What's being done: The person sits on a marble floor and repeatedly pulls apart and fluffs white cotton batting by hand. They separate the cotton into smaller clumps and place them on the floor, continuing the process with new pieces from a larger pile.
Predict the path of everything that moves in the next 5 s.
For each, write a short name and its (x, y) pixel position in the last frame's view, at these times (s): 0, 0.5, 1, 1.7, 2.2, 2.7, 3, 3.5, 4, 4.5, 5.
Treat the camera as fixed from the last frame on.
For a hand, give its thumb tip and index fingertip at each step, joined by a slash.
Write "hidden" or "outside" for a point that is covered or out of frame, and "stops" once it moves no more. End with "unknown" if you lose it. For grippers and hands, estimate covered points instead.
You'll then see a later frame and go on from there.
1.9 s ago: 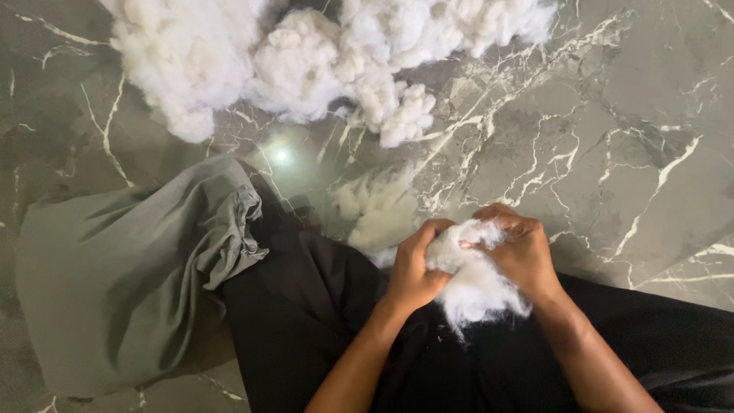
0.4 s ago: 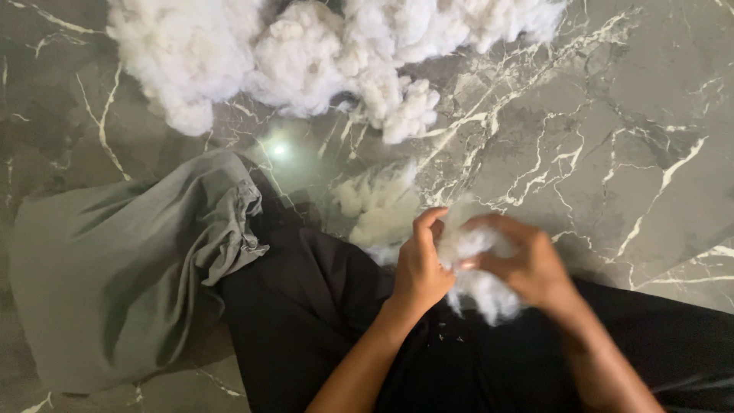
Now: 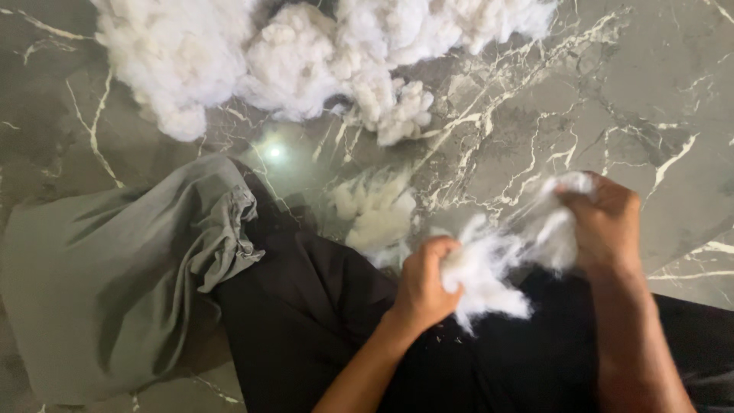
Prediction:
white cotton clump: (484, 271) (484, 270) (467, 266) (477, 274) (477, 272) (501, 272) (481, 254) (470, 277) (468, 260) (477, 258) (474, 270)
left hand: (461, 271)/(455, 246) (445, 259)/(470, 259) (444, 254)/(453, 234) (446, 266)/(462, 251) (461, 254)/(457, 237) (402, 224)/(400, 207) (444, 244)/(443, 206) (462, 252)/(467, 237) (454, 244)/(453, 223) (445, 251)/(441, 218) (468, 260)/(468, 243)
right hand: (559, 187)/(551, 186) (516, 203)/(513, 188) (486, 233)/(476, 234) (488, 224)/(488, 233) (482, 248)/(473, 236) (539, 265)/(532, 262) (529, 234)/(506, 203) (474, 239)/(475, 227) (516, 242)/(502, 231) (527, 220)/(518, 208) (533, 191)/(528, 187)

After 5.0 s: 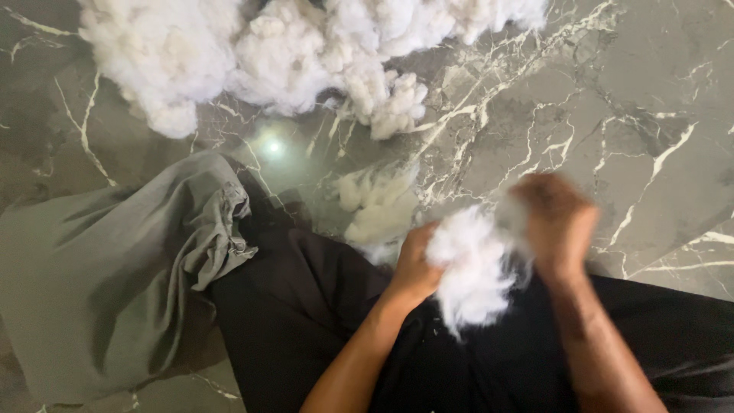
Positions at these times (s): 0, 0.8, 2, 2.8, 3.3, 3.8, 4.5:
white cotton clump: (473, 264) (454, 257) (451, 263) (453, 258) (458, 258) (467, 255) (452, 250)
left hand: (466, 253)/(466, 237) (439, 248)/(425, 214) (435, 246)/(423, 215) (446, 250)/(443, 238) (441, 246)/(441, 232) (458, 233)/(466, 228) (434, 237)/(423, 222)
right hand: (531, 183)/(527, 179) (539, 211)/(533, 203) (570, 184)/(564, 172) (545, 193)/(534, 187) (563, 198)/(546, 191) (500, 214)/(497, 205) (489, 200)/(482, 196)

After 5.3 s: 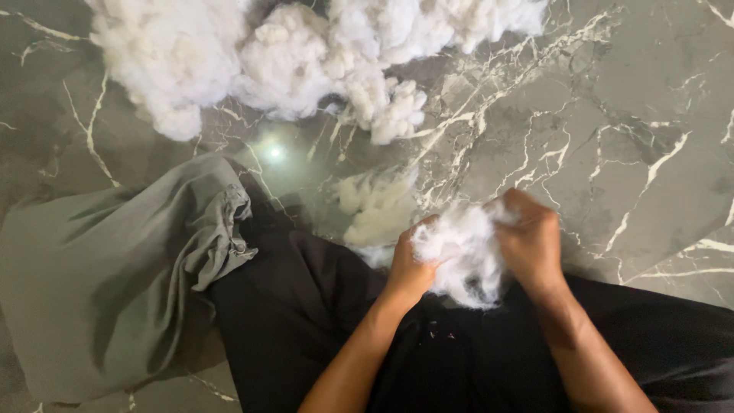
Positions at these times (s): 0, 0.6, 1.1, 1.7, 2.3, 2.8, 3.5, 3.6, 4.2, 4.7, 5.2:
white cotton clump: (461, 252) (452, 259) (420, 239) (429, 241) (455, 252) (446, 246) (445, 247) (449, 248) (446, 252) (441, 241) (433, 225)
left hand: (455, 255)/(444, 225) (449, 244)/(442, 234) (402, 217)/(390, 213) (409, 218)/(408, 215) (454, 258)/(436, 215) (444, 241)/(410, 227) (456, 253)/(446, 237) (439, 259)/(439, 223) (456, 257)/(442, 211) (435, 242)/(425, 224) (425, 230)/(413, 218)
right hand: (502, 218)/(489, 206) (463, 245)/(464, 228) (518, 209)/(514, 192) (521, 204)/(518, 195) (546, 187)/(531, 181) (481, 231)/(484, 212) (486, 231)/(481, 224) (477, 229)/(482, 217) (475, 231)/(474, 230) (464, 244)/(472, 235) (471, 248)/(461, 206)

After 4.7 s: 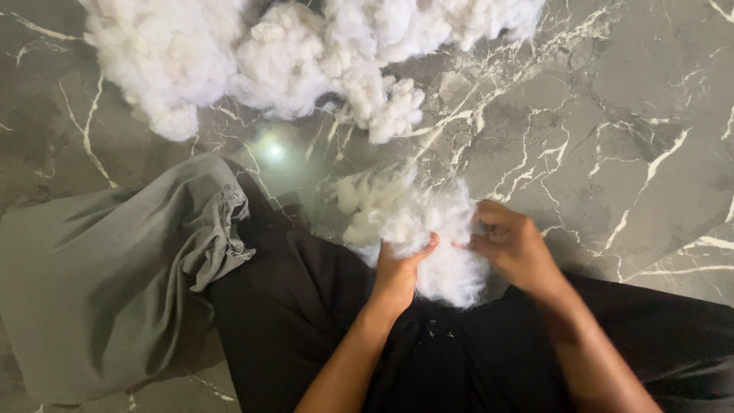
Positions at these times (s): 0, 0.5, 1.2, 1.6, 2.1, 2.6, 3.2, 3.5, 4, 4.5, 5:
white cotton clump: (439, 241) (430, 226) (471, 227) (455, 272) (479, 259) (467, 237) (486, 249) (480, 234) (453, 239) (478, 264) (450, 262)
left hand: (433, 242)/(423, 224) (423, 231)/(411, 218) (475, 250)/(470, 236) (443, 275)/(432, 236) (475, 272)/(447, 244) (441, 242)/(407, 203) (471, 265)/(484, 264) (454, 256)/(442, 229) (446, 244)/(445, 229) (465, 267)/(470, 257) (453, 254)/(450, 229)
right hand: (462, 244)/(469, 235) (468, 248)/(458, 206) (495, 222)/(495, 206) (628, 178)/(614, 179) (550, 180)/(548, 180) (483, 251)/(472, 222) (536, 197)/(550, 169) (508, 220)/(501, 208) (458, 240)/(478, 205) (569, 181)/(580, 169) (470, 245)/(470, 219)

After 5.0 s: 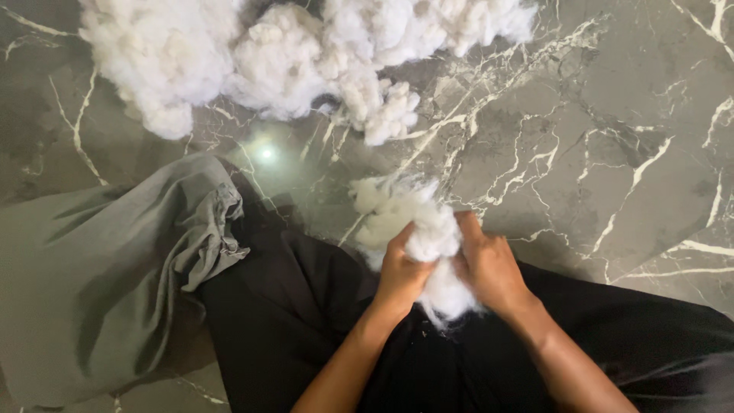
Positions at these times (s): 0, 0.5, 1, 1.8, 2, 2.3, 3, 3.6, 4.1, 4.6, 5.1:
white cotton clump: (442, 262) (454, 280) (463, 279) (469, 258) (461, 272) (463, 285) (456, 267) (442, 236) (625, 158) (605, 184) (605, 184)
smaller white cotton clump: (384, 212) (384, 212) (384, 212) (384, 212) (384, 212) (384, 212) (384, 212) (384, 212) (384, 212) (384, 212) (427, 231)
left hand: (444, 254)/(441, 229) (453, 263)/(442, 225) (464, 281)/(460, 263) (445, 251)/(431, 228) (444, 261)/(437, 221) (456, 280)/(457, 269) (447, 258)/(454, 241) (444, 240)/(408, 211) (468, 243)/(461, 221) (364, 216)/(340, 193) (404, 245)/(402, 207)
right hand: (461, 245)/(461, 219) (462, 248)/(448, 236) (581, 176)/(569, 159) (511, 217)/(509, 200) (467, 248)/(459, 229) (539, 178)/(542, 165) (488, 234)/(477, 224) (486, 255)/(478, 211) (606, 196)/(646, 146) (616, 206)/(672, 175) (454, 294)/(478, 217)

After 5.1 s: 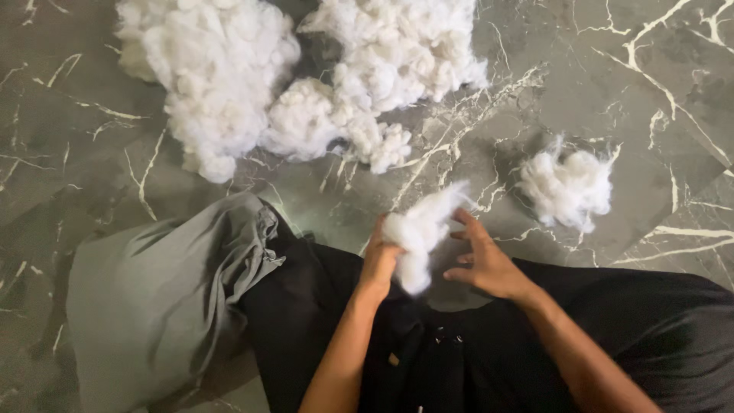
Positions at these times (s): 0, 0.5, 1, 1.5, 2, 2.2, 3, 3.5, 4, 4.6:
smaller white cotton clump: (420, 233) (456, 224) (432, 214) (447, 213) (424, 235) (436, 241) (434, 255) (433, 256) (440, 264) (430, 217)
left hand: (401, 246)/(397, 217) (434, 237)/(437, 226) (424, 232)/(425, 218) (414, 226)/(418, 220) (420, 241)/(411, 217) (425, 247)/(420, 224) (428, 255)/(429, 238) (442, 240)/(424, 227) (448, 249)/(439, 240) (420, 235)/(413, 212)
right hand: (445, 274)/(455, 208) (490, 193)/(481, 187) (443, 244)/(442, 212) (480, 222)/(471, 213) (446, 235)/(441, 221) (470, 203)/(470, 201) (519, 181)/(515, 175) (510, 182)/(492, 181) (456, 226)/(453, 230) (448, 235)/(444, 214)

